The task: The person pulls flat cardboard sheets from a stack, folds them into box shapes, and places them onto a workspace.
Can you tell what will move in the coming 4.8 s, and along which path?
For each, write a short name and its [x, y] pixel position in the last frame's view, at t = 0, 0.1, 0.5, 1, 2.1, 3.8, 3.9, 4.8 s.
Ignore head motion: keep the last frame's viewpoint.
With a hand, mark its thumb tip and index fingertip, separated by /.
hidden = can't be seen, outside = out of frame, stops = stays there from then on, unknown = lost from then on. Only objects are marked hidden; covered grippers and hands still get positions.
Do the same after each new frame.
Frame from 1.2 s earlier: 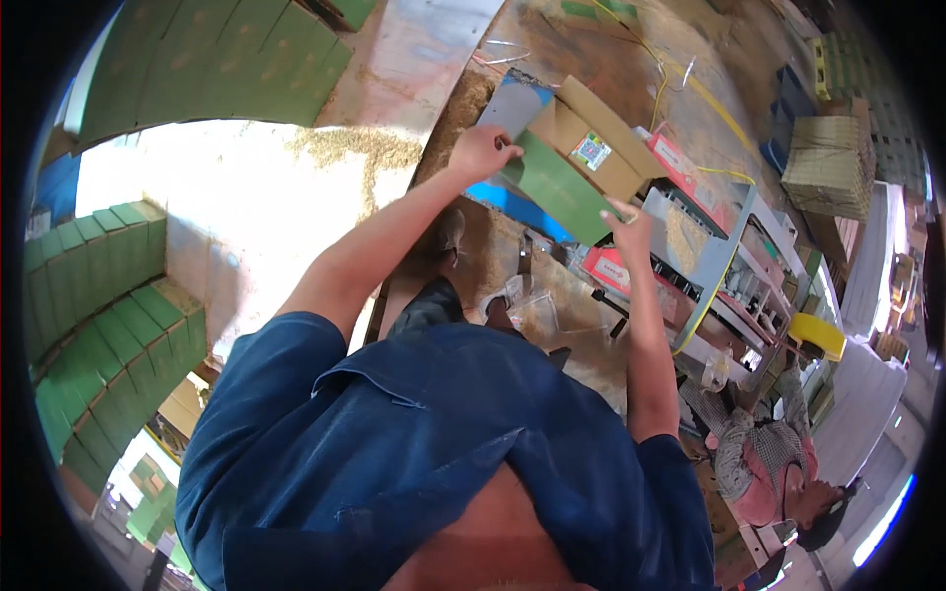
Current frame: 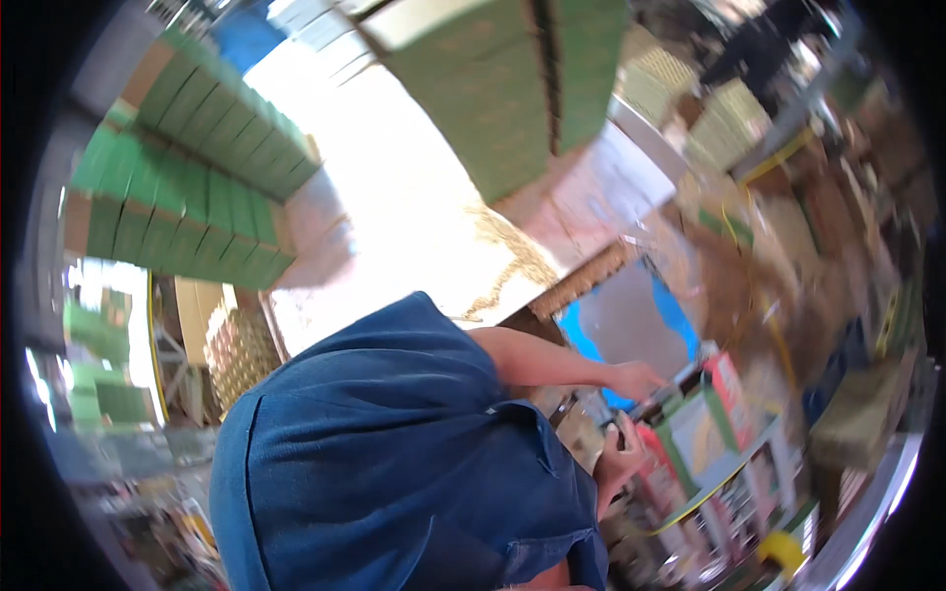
green cardboard box: [443, 30] [443, 30] outside [663, 169] [635, 333] hidden hidden hidden
green cardboard box: hidden [461, 65] [461, 65] [461, 65] [461, 65] [559, 133] [641, 231] [652, 326]
left hand: [640, 403]/[662, 382] [615, 366]/[628, 353] [446, 120]/[492, 118] [511, 179]/[583, 155] [592, 314]/[605, 269] [478, 124]/[537, 129] [558, 212]/[594, 219] [616, 309]/[619, 280]
right hand: [612, 426]/[624, 409] [611, 377]/[623, 357] [363, 44]/[399, 19] [753, 277]/[776, 234] [586, 317]/[621, 283] [564, 191]/[568, 172] [633, 322]/[639, 294] [682, 320]/[704, 308]

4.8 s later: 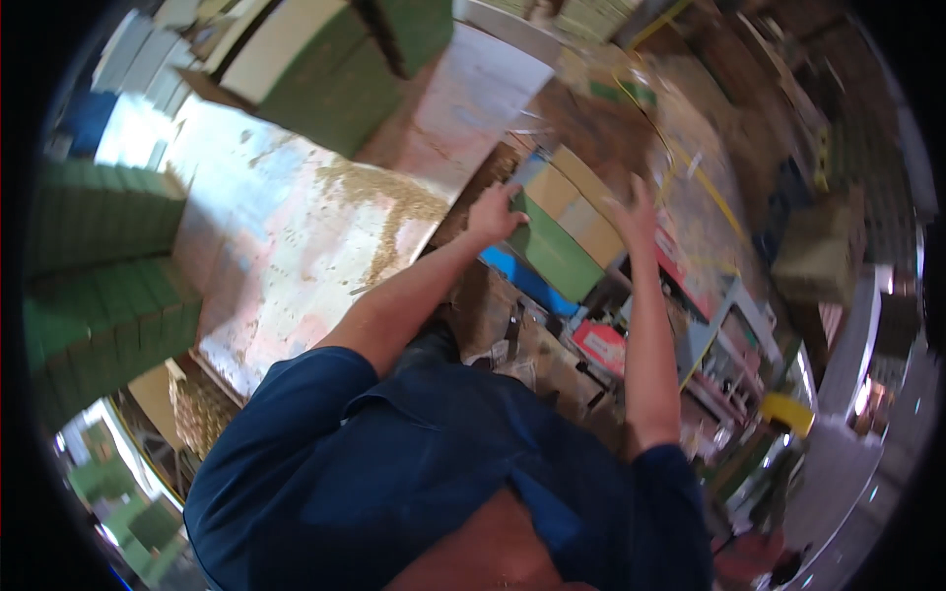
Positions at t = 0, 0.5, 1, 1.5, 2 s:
green cardboard box: [566, 226] [550, 239] [649, 308] hidden hidden
left hand: [523, 219]/[516, 189] [496, 226]/[510, 188] [600, 296]/[614, 279] [478, 83]/[499, 79] unknown
right hand: [597, 210]/[619, 191] [512, 258]/[540, 205] [562, 344]/[580, 324] [570, 65]/[594, 25] unknown

